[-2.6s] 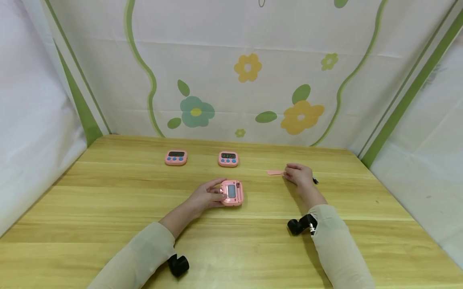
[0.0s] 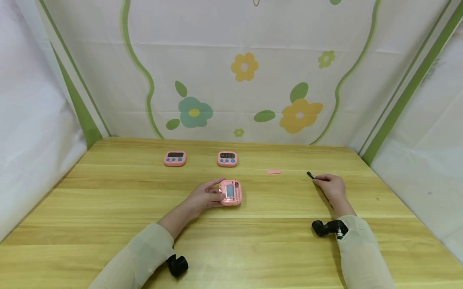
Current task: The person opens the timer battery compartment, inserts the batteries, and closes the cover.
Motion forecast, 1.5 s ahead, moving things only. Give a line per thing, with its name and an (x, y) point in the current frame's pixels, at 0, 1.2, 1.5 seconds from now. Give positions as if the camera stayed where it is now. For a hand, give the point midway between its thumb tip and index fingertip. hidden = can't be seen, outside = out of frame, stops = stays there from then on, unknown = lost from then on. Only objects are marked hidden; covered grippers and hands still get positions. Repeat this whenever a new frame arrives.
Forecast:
black battery: (311, 176) (307, 166) (293, 162)
right hand: (317, 179) (312, 169) (297, 166)

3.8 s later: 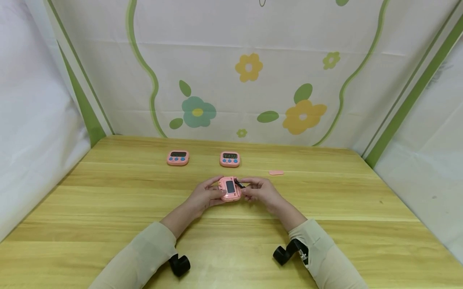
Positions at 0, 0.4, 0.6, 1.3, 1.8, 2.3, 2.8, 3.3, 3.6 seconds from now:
right hand: (240, 187) (239, 189) (238, 190) (237, 190) (237, 193) (238, 192) (238, 189) (260, 171) (274, 167)

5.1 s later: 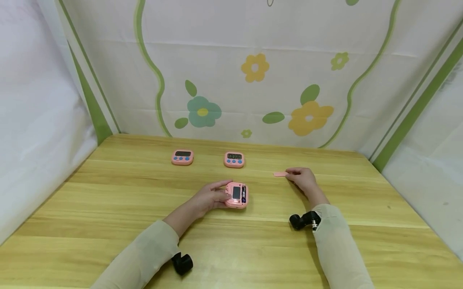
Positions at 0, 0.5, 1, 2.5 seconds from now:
pink battery cover: (281, 174) (281, 173) (281, 174) (262, 184)
right hand: (288, 173) (288, 177) (287, 178) (267, 179)

